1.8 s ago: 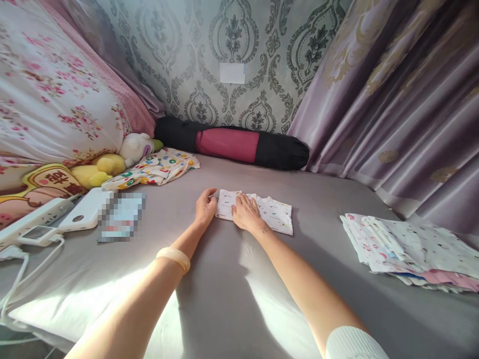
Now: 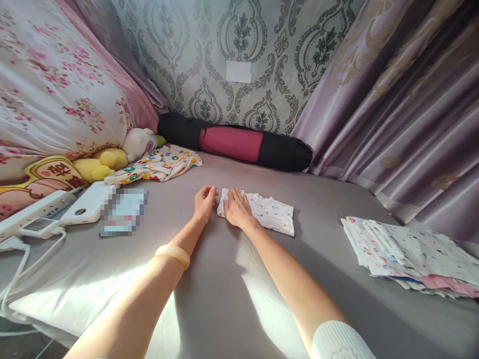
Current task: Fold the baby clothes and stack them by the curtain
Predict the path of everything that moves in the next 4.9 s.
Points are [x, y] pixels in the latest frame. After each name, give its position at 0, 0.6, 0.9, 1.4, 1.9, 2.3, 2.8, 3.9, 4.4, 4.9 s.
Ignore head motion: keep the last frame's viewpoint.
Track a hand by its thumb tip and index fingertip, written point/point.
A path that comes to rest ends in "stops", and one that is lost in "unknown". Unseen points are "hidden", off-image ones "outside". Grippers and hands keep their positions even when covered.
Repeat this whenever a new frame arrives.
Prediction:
left hand: [216, 187]/[217, 190] [222, 192]/[222, 193] [226, 196]/[227, 196] [238, 210]/[243, 203] [240, 211]/[243, 204] [240, 211]/[243, 204] [240, 211]/[241, 203] [240, 211]/[242, 203] [240, 211]/[241, 202] [237, 200]/[238, 201]
right hand: [226, 200]/[229, 191] [232, 204]/[234, 194] [232, 204]/[234, 195] [244, 205]/[246, 197] [249, 206]/[250, 198] [256, 209]/[257, 201] [258, 209]/[261, 201] [273, 208]/[280, 203] [276, 210]/[283, 205] [284, 208]/[281, 209]

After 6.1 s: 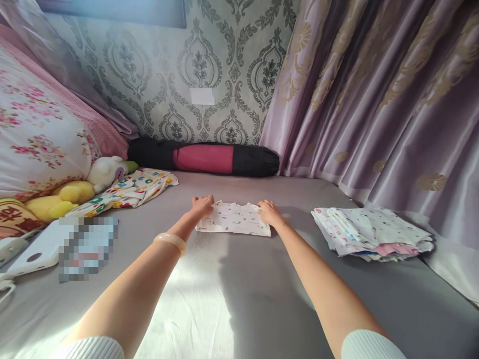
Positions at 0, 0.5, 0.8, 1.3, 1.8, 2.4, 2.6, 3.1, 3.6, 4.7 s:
white dotted baby garment: [234, 218] [234, 211] [238, 194] [237, 211] [234, 224] stops
left hand: [210, 207]/[214, 205] [208, 198]/[210, 199] [209, 187]/[214, 185] [204, 208]/[211, 207] [197, 232]/[210, 230] [229, 227]/[230, 221] [237, 234]/[236, 219] [236, 230]/[236, 219] [234, 223]/[237, 212] [230, 221]/[228, 212]
right hand: [260, 211]/[257, 208] [265, 204]/[261, 202] [270, 194]/[265, 191] [270, 213]/[264, 212] [271, 232]/[259, 230] [247, 222]/[240, 217] [239, 224]/[238, 213] [238, 224]/[238, 214] [238, 224]/[235, 212] [245, 223]/[246, 212]

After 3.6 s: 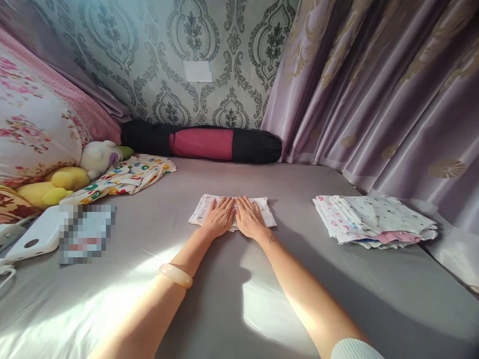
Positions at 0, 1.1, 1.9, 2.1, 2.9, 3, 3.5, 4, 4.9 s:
left hand: [234, 211]/[237, 200] [229, 209]/[227, 199] [221, 206]/[220, 199] [221, 205]/[219, 200] [216, 205]/[214, 198] [215, 205]/[215, 198] [223, 207]/[225, 202] [227, 212]/[226, 205] [219, 209]/[224, 205]
right hand: [237, 212]/[235, 200] [244, 211]/[245, 200] [249, 208]/[253, 200] [249, 209]/[253, 200] [257, 207]/[261, 199] [257, 207]/[261, 198] [250, 206]/[253, 196] [250, 207]/[254, 199] [238, 209]/[241, 199]

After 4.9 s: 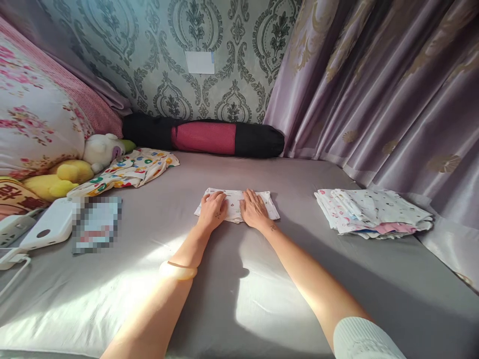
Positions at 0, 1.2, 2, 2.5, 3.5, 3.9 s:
left hand: [224, 202]/[228, 198] [205, 198]/[209, 195] [198, 197]/[203, 193] [197, 197]/[201, 193] [194, 194]/[198, 190] [199, 194]/[203, 191]
right hand: [242, 201]/[244, 192] [223, 200]/[226, 191] [219, 201]/[223, 192] [211, 202]/[215, 191] [203, 202]/[206, 190] [210, 198]/[213, 189]

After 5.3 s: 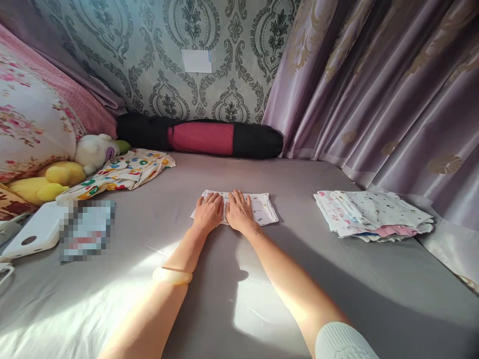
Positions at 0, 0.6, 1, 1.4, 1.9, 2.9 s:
right hand: [228, 203]/[229, 194] [236, 201]/[241, 192] [235, 201]/[240, 194] [242, 199]/[245, 192] [240, 201]/[242, 195] [248, 199]/[254, 193]

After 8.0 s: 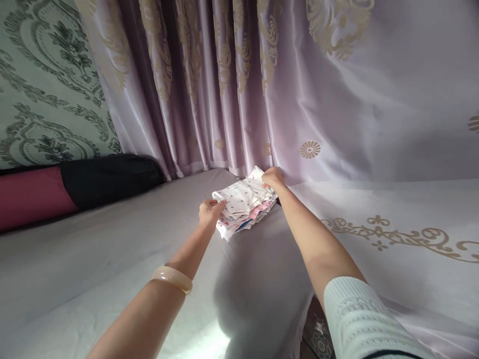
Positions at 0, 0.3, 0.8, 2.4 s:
right hand: [263, 179]/[262, 179] [263, 177]/[261, 175] [253, 181]/[253, 180] [230, 189]/[238, 182]

